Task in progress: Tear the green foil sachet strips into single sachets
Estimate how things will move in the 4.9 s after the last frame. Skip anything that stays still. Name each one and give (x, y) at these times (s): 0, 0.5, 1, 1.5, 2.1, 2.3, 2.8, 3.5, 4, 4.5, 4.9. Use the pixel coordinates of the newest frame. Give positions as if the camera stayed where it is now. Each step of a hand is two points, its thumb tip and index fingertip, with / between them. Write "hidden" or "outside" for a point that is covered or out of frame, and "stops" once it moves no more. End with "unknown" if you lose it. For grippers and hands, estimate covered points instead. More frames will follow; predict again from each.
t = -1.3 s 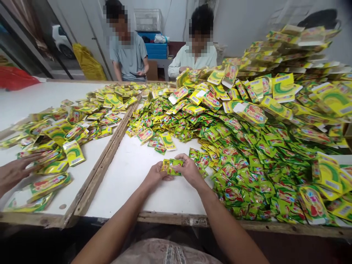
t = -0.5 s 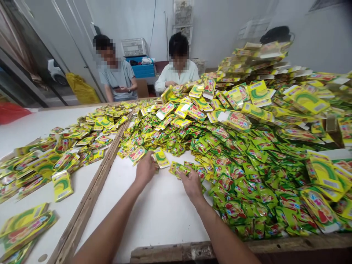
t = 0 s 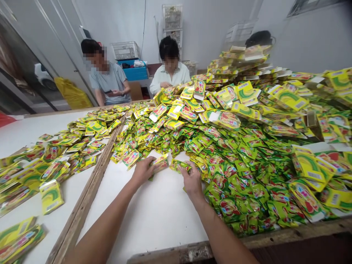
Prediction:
yellow-green carton: (160, 164) (156, 192) (157, 191) (90, 180) (61, 191) stops
yellow-green carton: (131, 158) (131, 158) (131, 158) (131, 158) (131, 158) (132, 162) (120, 213) (118, 208) stops
bunch of green and yellow sachets: (181, 167) (169, 180) (163, 180) hidden hidden hidden hidden hidden hidden hidden hidden
yellow foil sachets: hidden hidden hidden hidden (162, 163) (157, 181) (157, 181) (158, 181) (155, 213) (157, 215) (155, 216)
green foil sachet: hidden hidden hidden hidden hidden hidden hidden hidden hidden (223, 223) (205, 225)
left hand: (157, 164)/(157, 162) (156, 190)/(154, 188) (155, 186)/(155, 185) (93, 177)/(89, 179) (134, 163)/(126, 151) (133, 168)/(127, 157) (122, 197)/(132, 187) (147, 196)/(148, 195) (158, 209)/(159, 206) (161, 207)/(156, 207) (157, 208)/(152, 210)
right hand: (179, 166)/(180, 164) (167, 180)/(167, 176) (164, 178)/(165, 180) (160, 166)/(158, 164) (168, 166)/(168, 163) (169, 180)/(169, 176) (166, 175)/(162, 168) (159, 187)/(160, 185) (171, 222)/(166, 213) (238, 249)/(217, 241) (199, 218)/(195, 211)

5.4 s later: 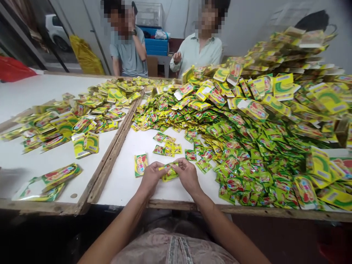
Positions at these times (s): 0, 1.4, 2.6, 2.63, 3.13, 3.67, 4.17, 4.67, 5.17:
yellow-green carton: (141, 164) (157, 175) (157, 177) (158, 177) (157, 176) (90, 143) (63, 157) stops
yellow foil sachets: (167, 174) (172, 162) hidden hidden hidden hidden hidden hidden hidden
green foil sachet: (172, 172) (173, 160) hidden hidden hidden hidden hidden hidden hidden
bunch of green and yellow sachets: hidden hidden hidden hidden hidden (190, 155) (192, 152) (187, 150) (183, 153)
left hand: (172, 169)/(165, 168) (160, 172)/(157, 170) (161, 169)/(159, 166) (161, 169)/(159, 166) (161, 166)/(160, 164) (103, 142)/(90, 137) (179, 151)/(179, 146) (185, 151)/(180, 147) (181, 149)/(176, 154)
right hand: (173, 164)/(175, 165) (167, 160)/(169, 158) (171, 167)/(170, 167) (170, 167)/(169, 167) (166, 165)/(162, 168) (190, 155)/(187, 150) (187, 155)/(189, 150) (188, 146)/(186, 147) (182, 149)/(184, 151)

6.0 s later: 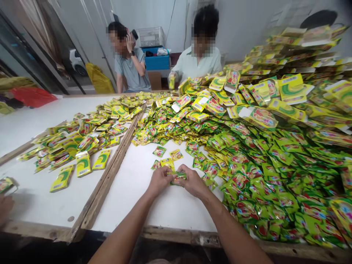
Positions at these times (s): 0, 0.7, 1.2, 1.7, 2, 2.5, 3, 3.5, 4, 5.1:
yellow-green carton: (180, 115) (182, 113) (173, 124) (164, 174) (165, 167) (170, 186) (169, 186) (166, 186) (167, 184) (93, 166)
bunch of green and yellow sachets: (178, 177) (182, 167) (186, 165) (178, 177) (179, 173) (184, 172) (179, 173) (175, 174) hidden hidden
left hand: (178, 174)/(171, 175) (180, 124)/(175, 117) (174, 131)/(171, 129) (163, 176)/(161, 168) (166, 170)/(162, 171) (170, 179)/(169, 181) (171, 178)/(171, 177) (169, 177)/(169, 175) (171, 182)/(170, 175) (164, 148)/(162, 150)
right hand: (176, 179)/(179, 174) (179, 165)/(179, 165) (185, 162)/(183, 160) (176, 175)/(175, 171) (178, 170)/(179, 168) (180, 170)/(178, 167) (177, 172)/(177, 169) (177, 173)/(177, 171) (175, 176)/(174, 174) (189, 166)/(185, 162)

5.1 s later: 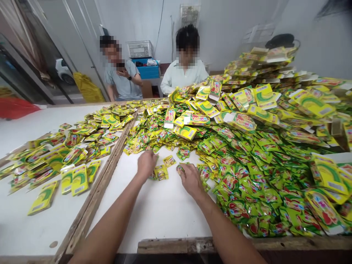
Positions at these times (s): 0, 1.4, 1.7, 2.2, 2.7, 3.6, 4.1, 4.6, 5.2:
yellow-green carton: hidden hidden hidden (170, 174) (169, 186) (163, 184) (157, 186) (68, 187) (68, 187)
yellow-green carton: (186, 133) (186, 133) (187, 133) (187, 153) (187, 153) (187, 153) (187, 153) (183, 154) (140, 193)
left hand: (157, 155)/(154, 157) (186, 141)/(180, 145) (191, 133)/(184, 136) (170, 172)/(169, 171) (172, 185)/(170, 174) (171, 184)/(170, 176) (164, 179)/(162, 174) (119, 170)/(113, 166) (146, 183)/(139, 178)
right hand: (183, 171)/(178, 168) (181, 166)/(181, 164) (179, 171)/(178, 169) (174, 171)/(172, 169) (179, 166)/(178, 164) (169, 174)/(169, 178) (165, 173)/(164, 175) (184, 156)/(188, 152) (164, 180)/(156, 169)

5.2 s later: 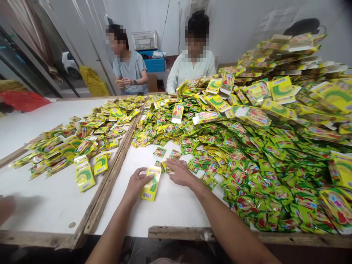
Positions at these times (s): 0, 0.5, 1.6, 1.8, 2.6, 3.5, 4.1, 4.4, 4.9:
yellow-green carton: (151, 183) (148, 191) (140, 182) (142, 191) (143, 196) (142, 195) (148, 193) stops
bunch of green and yellow sachets: (167, 167) (172, 173) (170, 171) (171, 168) (153, 182) (158, 180) (158, 181) hidden hidden
left hand: (155, 174)/(148, 170) (153, 183)/(147, 178) (141, 184)/(138, 179) (144, 184)/(141, 182) (143, 187)/(146, 186) (142, 185)/(145, 183) (148, 186)/(151, 183) (148, 185)/(152, 183) (155, 190)/(156, 185)
right hand: (172, 173)/(164, 162) (175, 166)/(176, 165) (170, 174)/(171, 164) (172, 171)/(171, 168) (152, 180)/(158, 182) (154, 181)/(159, 183) (158, 183)/(159, 181) (155, 182)/(153, 183) (153, 183)/(155, 172)

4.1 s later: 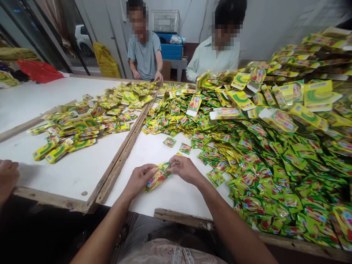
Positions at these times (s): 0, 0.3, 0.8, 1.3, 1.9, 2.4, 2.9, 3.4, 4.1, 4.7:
yellow-green carton: (157, 178) (157, 180) (158, 179) (94, 156) (99, 151) stops
yellow-green carton: (194, 105) (194, 105) (194, 105) (194, 105) (194, 105) (194, 105) (194, 105) (189, 110) (178, 158) (173, 164)
bunch of green and yellow sachets: hidden (181, 159) (181, 159) (179, 159) (183, 158) (185, 158) (201, 148) (199, 148) (198, 153) (192, 153)
left hand: (158, 171)/(160, 169) (159, 170)/(161, 170) (165, 177)/(165, 172) (119, 141)/(109, 136) (179, 156)/(175, 153) (187, 156)/(183, 155) (210, 128)/(202, 130) (196, 117)/(186, 104) (172, 159)/(185, 153) (178, 160)/(174, 160)
right hand: (168, 171)/(168, 168) (166, 169)/(163, 169) (163, 169)/(166, 160) (189, 155)/(182, 150) (189, 157)/(188, 156) (187, 158)/(189, 153) (202, 148)/(203, 148) (200, 149)/(200, 149) (200, 151)/(207, 157) (194, 151)/(201, 157)

